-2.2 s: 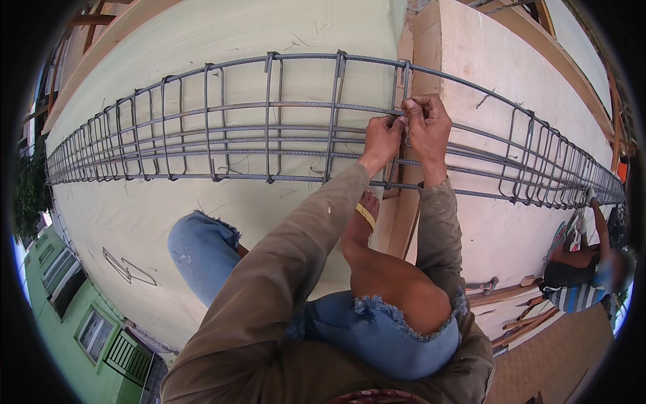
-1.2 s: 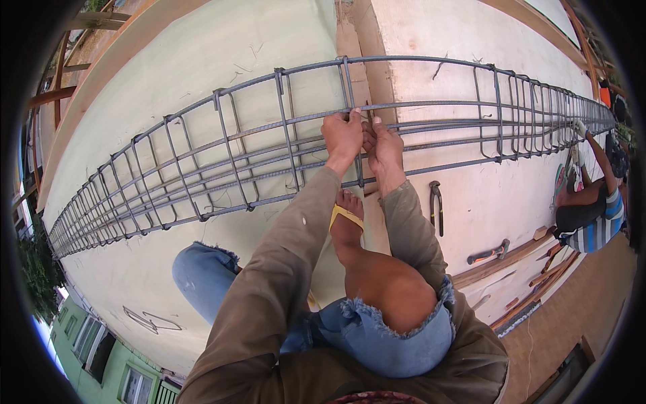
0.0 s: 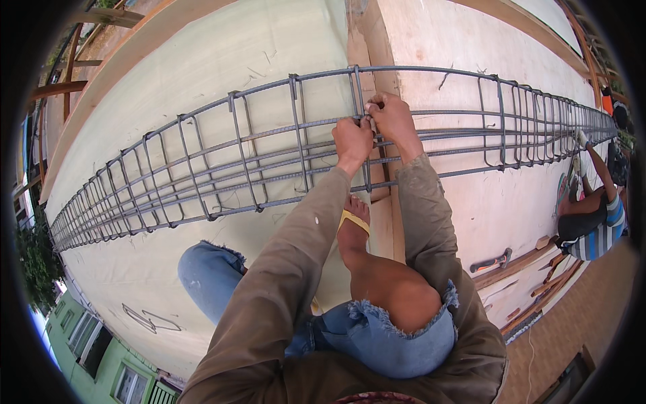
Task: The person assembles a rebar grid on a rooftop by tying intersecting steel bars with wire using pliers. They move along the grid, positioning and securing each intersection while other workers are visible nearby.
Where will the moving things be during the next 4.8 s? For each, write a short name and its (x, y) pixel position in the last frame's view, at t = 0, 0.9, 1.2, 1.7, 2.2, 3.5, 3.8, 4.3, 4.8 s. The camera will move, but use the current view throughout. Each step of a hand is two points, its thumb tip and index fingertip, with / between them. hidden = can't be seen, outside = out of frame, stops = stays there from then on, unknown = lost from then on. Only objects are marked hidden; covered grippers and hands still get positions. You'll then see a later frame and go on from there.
black tying pliers: (440, 217) (440, 217) (440, 217) (440, 217) hidden (483, 170) (425, 102) (399, 101) (403, 111)
left hand: (368, 117)/(367, 134) (375, 75)/(377, 89) (399, 81)/(387, 78) (366, 128)/(358, 115) (367, 102)/(358, 120) (371, 89)/(358, 115) stops
right hand: (370, 106)/(373, 105) (374, 121)/(377, 118) (377, 120)/(372, 111) (373, 112)/(373, 110) (371, 115)/(377, 111) (481, 194)/(483, 181) (463, 100)/(438, 81) (429, 97)/(410, 79) (431, 125)/(438, 112)

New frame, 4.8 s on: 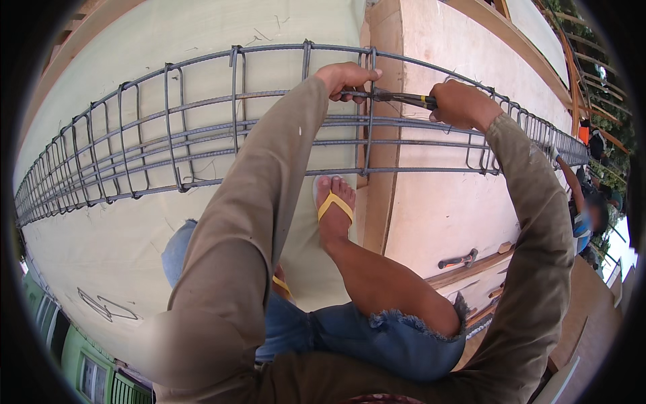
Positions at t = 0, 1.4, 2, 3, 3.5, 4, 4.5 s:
black tying pliers: (412, 99) (399, 134) (411, 130) (405, 129) (411, 107) (415, 122) (413, 108)
right hand: (436, 117)/(443, 106) (402, 169)/(418, 143) (423, 142)/(424, 145) (412, 164)/(418, 140) (444, 126)/(436, 101) (429, 141)/(435, 133) (439, 128)/(445, 112)

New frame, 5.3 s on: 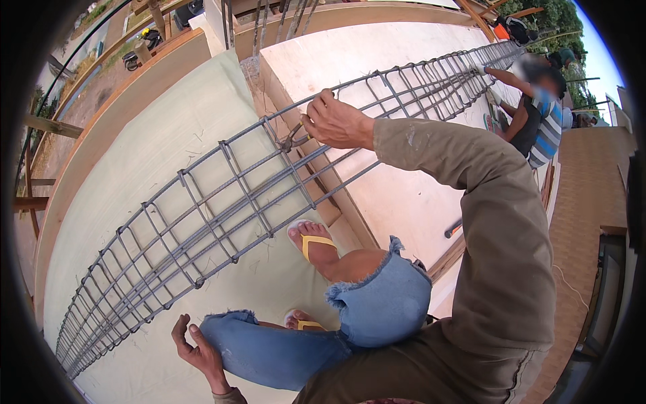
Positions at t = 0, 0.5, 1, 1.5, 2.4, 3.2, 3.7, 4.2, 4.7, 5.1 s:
black tying pliers: (299, 136) (314, 144) (302, 136) (312, 149) (527, 292) hidden hidden (583, 256) (572, 258) (521, 299)
single piece of tie wire: hidden hidden hidden hidden hidden hidden (578, 310) (590, 209) (586, 172) (581, 167)
left hand: (194, 324)/(185, 315) (189, 320)/(181, 310) (190, 313)/(182, 303) (189, 305)/(183, 297) unknown
right hand: (319, 124)/(311, 110) (316, 153)/(335, 153) (320, 134)/(323, 122) (328, 163)/(324, 154) (522, 367)/(535, 319) unknown

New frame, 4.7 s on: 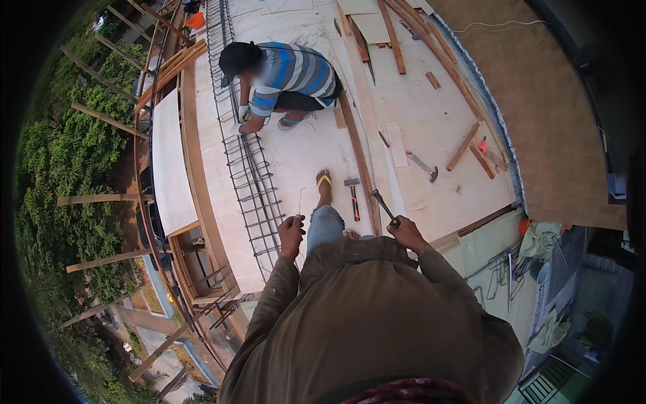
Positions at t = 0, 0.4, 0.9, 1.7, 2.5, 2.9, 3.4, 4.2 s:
black tying pliers: (386, 208) (416, 222) (436, 132) (443, 26) (385, 6) outside outside outside
single piece of tie wire: (301, 202) (309, 138) hidden hidden hidden outside hidden hidden
left hand: (299, 218)/(304, 220) (304, 153)/(308, 154) (309, 72)/(313, 75) (341, 24)/(343, 24) outside outside outside outside
right hand: (388, 227)/(394, 226) (412, 240)/(419, 242) (410, 180)/(413, 187) (443, 28)/(443, 30) (382, 5)/(384, 7) outside outside outside

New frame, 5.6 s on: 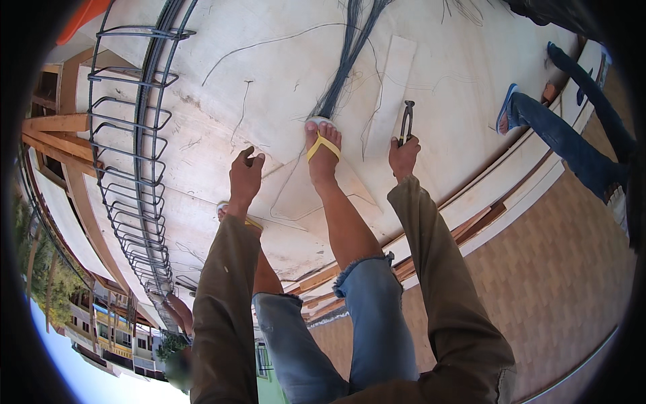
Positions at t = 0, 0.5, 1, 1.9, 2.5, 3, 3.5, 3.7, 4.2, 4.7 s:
bundle of tie wire: (347, 59) (348, 52) (367, 52) (298, 333) outside hidden outside outside outside outside
left hand: (261, 155)/(251, 149) (288, 222)/(286, 218) (305, 249)/(305, 243) (314, 341)/(335, 337) outside unknown
right hand: (394, 139)/(413, 134) (373, 8)/outside (407, 10)/outside (329, 403)/(336, 403) outside unknown

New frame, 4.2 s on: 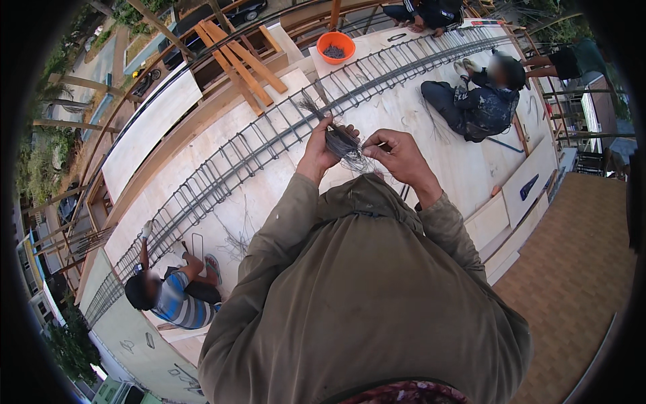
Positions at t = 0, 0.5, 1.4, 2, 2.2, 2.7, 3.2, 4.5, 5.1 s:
bundle of tie wire: (336, 138) (323, 130) (309, 146) (312, 137) (316, 139) (299, 136) (303, 138) (313, 151) (420, 133)
long thin wire strands: (363, 150) (364, 147) (350, 166) (372, 124) (377, 128) (435, 138) (390, 124) (511, 180) (501, 198)
left hand: (327, 114)/(342, 126) (317, 111)/(332, 117) (304, 126)/(319, 134) (304, 121)/(318, 122) (307, 124)/(323, 125) (287, 124)/(299, 123) (286, 123)/(306, 122) (313, 139)/(318, 143) (418, 133)/(410, 144)
right hand: (367, 149)/(367, 148) (381, 148)/(377, 149) (352, 172)/(354, 166) (393, 127)/(386, 133) (402, 127)/(394, 133) (523, 131)/(518, 139) (411, 106)/(410, 100) (536, 193)/(529, 192) (517, 207)/(512, 205)

